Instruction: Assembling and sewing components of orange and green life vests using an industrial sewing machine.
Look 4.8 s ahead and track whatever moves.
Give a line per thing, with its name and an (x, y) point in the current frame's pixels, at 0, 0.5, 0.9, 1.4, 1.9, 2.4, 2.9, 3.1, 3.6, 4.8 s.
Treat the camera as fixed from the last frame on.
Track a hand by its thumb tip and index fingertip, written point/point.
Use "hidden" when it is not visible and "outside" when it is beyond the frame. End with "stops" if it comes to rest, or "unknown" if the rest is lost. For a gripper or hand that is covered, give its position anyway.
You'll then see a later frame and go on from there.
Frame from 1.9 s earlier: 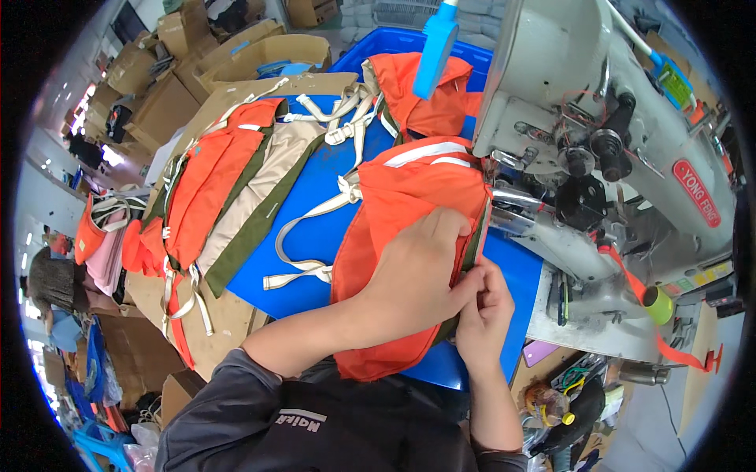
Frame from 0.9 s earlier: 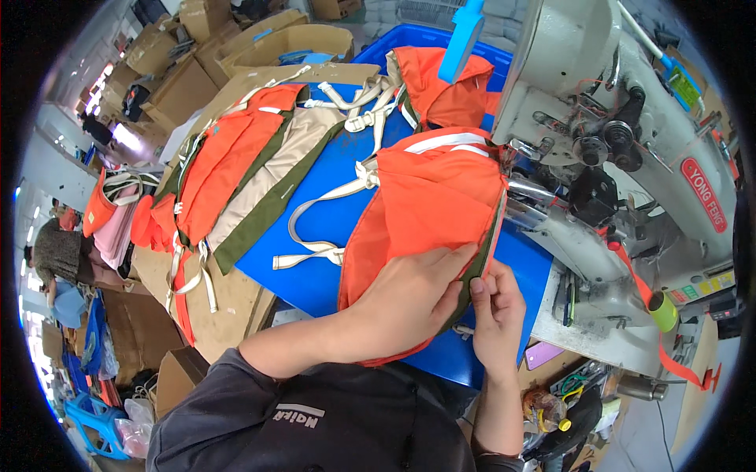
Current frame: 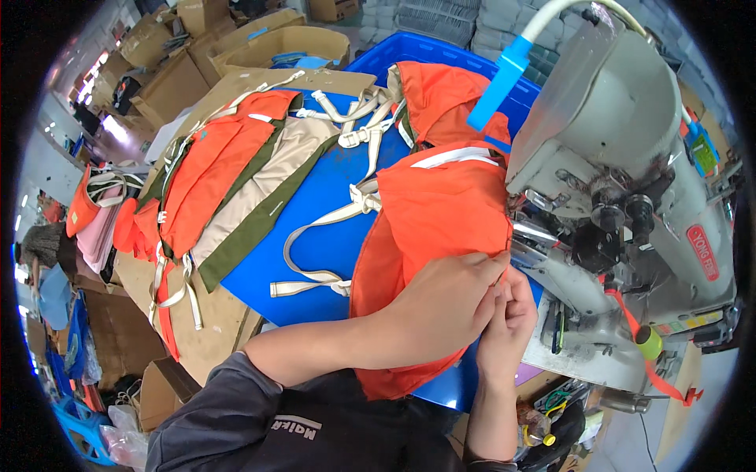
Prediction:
orange-lined green vest with white straps: (435, 224) (450, 241) (443, 225) (374, 223) (343, 200) (332, 203) (344, 193) (340, 210) (375, 237) (398, 242)
left hand: (486, 290)/(504, 257) (425, 235)/(429, 202) (404, 206)/(394, 189) (220, 224)/(216, 216) (413, 361)/(406, 285) (398, 316)/(402, 287) (352, 249)/(341, 216) (321, 166)/(305, 149) (275, 259)/(279, 233) (433, 366)/(455, 324)
right hand: (495, 283)/(494, 258) (516, 299)/(526, 274) (468, 338)/(463, 309) (466, 361)/(483, 326) (441, 334)/(469, 293) (446, 339)/(480, 298) (467, 351)/(480, 326) (454, 331)/(456, 312) (494, 325)/(519, 303) (486, 281)/(485, 263)

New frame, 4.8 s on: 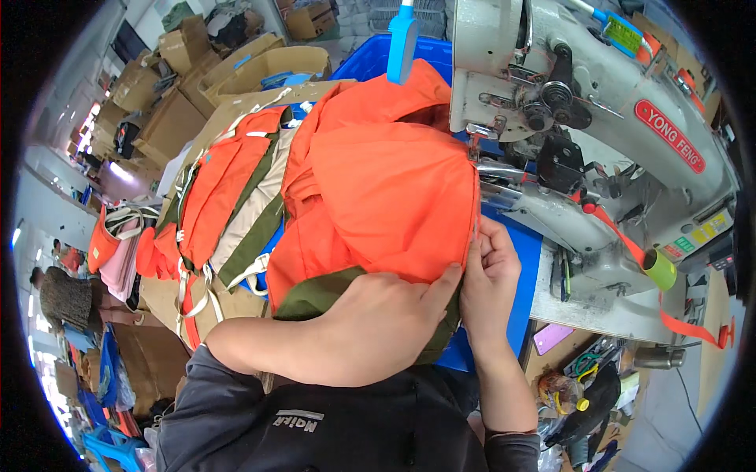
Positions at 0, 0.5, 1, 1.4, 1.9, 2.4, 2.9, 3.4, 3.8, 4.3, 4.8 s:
orange-lined green vest with white straps: (378, 206) (381, 196) (379, 179) (386, 182) (385, 193) (380, 182) (381, 173) (386, 171) (378, 174) (382, 158) (385, 180)
left hand: (429, 319)/(444, 275) (430, 311)/(453, 260) (439, 270)/(455, 236) (418, 264)/(445, 222) (423, 272)/(449, 219) (442, 269)/(467, 220) (446, 253)/(449, 230) (438, 234)/(461, 201) (449, 237)/(459, 196) (438, 232)/(451, 201) (447, 270)/(463, 226)
right hand: (469, 231)/(466, 215) (475, 227)/(467, 210) (479, 211)/(474, 190) (434, 259)/(461, 220) (453, 231)/(465, 196) (466, 225)/(475, 185) (471, 213)/(471, 181) (468, 216)/(464, 194) (477, 200)/(471, 187) (463, 233)/(462, 228) (469, 237)/(458, 229)

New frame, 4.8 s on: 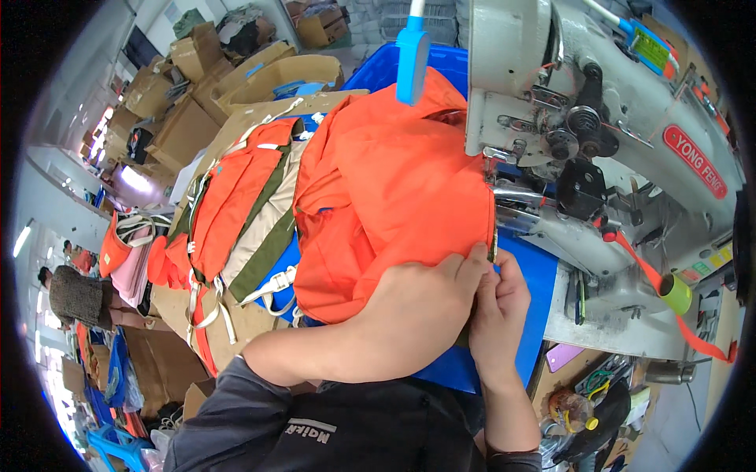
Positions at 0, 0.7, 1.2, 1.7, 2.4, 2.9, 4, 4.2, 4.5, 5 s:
orange-lined green vest with white straps: (396, 201) (391, 193) (391, 191) (388, 181) (395, 187) (397, 192) (396, 192) (392, 192) (390, 186) (393, 179)
left hand: (459, 295)/(477, 250) (466, 287)/(479, 236) (467, 275)/(481, 227) (476, 266)/(486, 218) (451, 287)/(463, 262) (437, 287)/(467, 245) (432, 272)/(468, 236) (439, 286)/(471, 247) (460, 287)/(484, 248) (463, 268)/(485, 230)
right hand: (483, 260)/(471, 252) (482, 267)/(471, 263) (479, 263)/(469, 260) (474, 264)/(476, 264) (477, 261)/(474, 250) (475, 264)/(471, 248) (472, 260)/(467, 246) (475, 271)/(468, 253) (487, 272)/(475, 253) (492, 251)/(480, 230)

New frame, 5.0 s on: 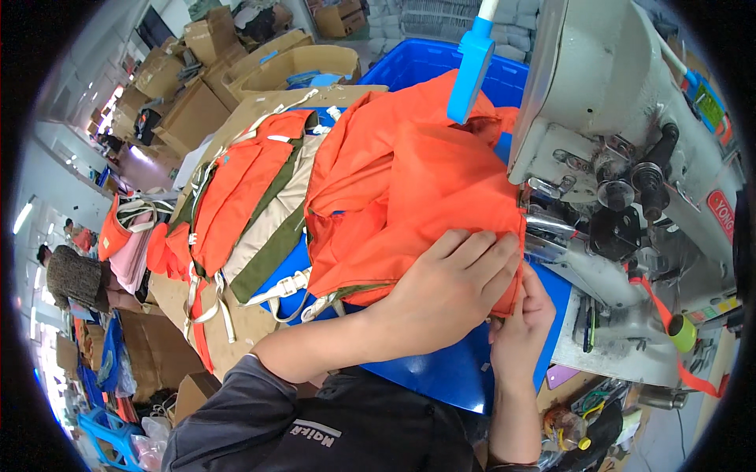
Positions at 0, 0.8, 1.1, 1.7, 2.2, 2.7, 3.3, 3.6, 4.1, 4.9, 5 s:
orange-lined green vest with white straps: (416, 191) (413, 168) (411, 169) (411, 184) (408, 180) (429, 206) (425, 200) (415, 175) (412, 173) stops
left hand: (482, 293)/(509, 256) (495, 210)/(499, 221) (488, 222)/(489, 226) (480, 274)/(508, 230) (484, 274)/(509, 232) (535, 162)/(539, 164) (519, 163)/(516, 153) (500, 287)/(519, 243) (499, 255)/(510, 242) stops
right hand: (513, 276)/(501, 253) (503, 256)/(495, 242) (503, 257)/(494, 246) (508, 263)/(498, 257) (518, 262)/(507, 257) (510, 268)/(505, 265) (512, 260)/(504, 257) (510, 264)/(505, 258) (514, 257)/(502, 263) (519, 248)/(510, 255) (519, 247)/(512, 256)

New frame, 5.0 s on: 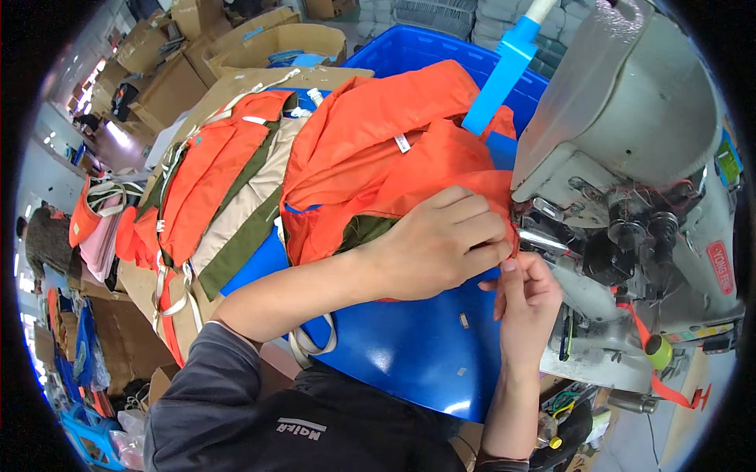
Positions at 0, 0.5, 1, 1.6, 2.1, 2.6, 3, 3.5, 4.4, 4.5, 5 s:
orange-lined green vest with white straps: (396, 163) (395, 165) (395, 162) (397, 163) (401, 165) (392, 165) (412, 162) (405, 159) stops
orange vest panel with white zipper: (213, 171) (213, 171) (213, 171) (213, 171) (213, 171) (213, 171) (213, 171) (221, 169) (230, 187) (243, 182) (244, 194)
left hand: (484, 264)/(496, 253) (490, 274)/(503, 255) (480, 270)/(494, 256) (474, 262)/(489, 244) (489, 235)/(496, 222) (460, 269)/(485, 238) (433, 286)/(454, 256) (183, 192)/(170, 195) (186, 165)/(157, 151) (216, 161)/(195, 145) (228, 184)/(227, 189)
right hand: (506, 256)/(497, 264) (518, 257)/(505, 269) (539, 244)/(511, 271) (521, 243)/(499, 262) unknown

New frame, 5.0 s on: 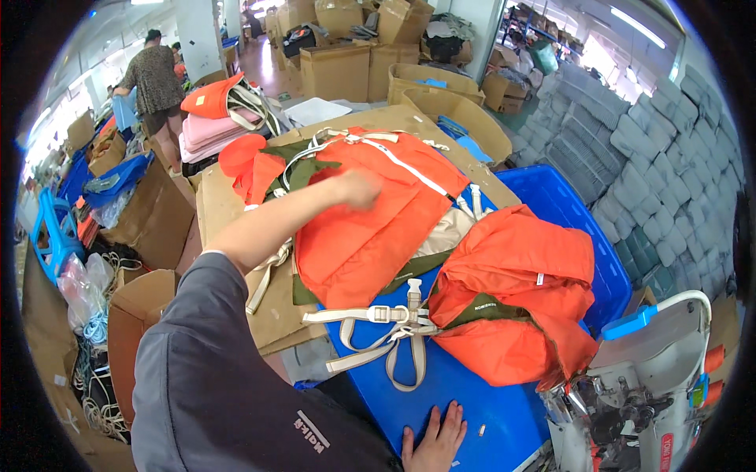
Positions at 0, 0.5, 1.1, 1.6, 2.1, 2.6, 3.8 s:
orange vest panel with white zipper: (366, 218) (372, 223) (350, 183) (317, 112) (470, 258) (507, 375) (418, 332)
green and beige vest panel with straps: (446, 234) (446, 234) (446, 234) (446, 234) (446, 234) (301, 273) (253, 360)
left hand: (363, 202)/(358, 204) (409, 187)/(413, 182) (362, 48)/(359, 57) outside unknown

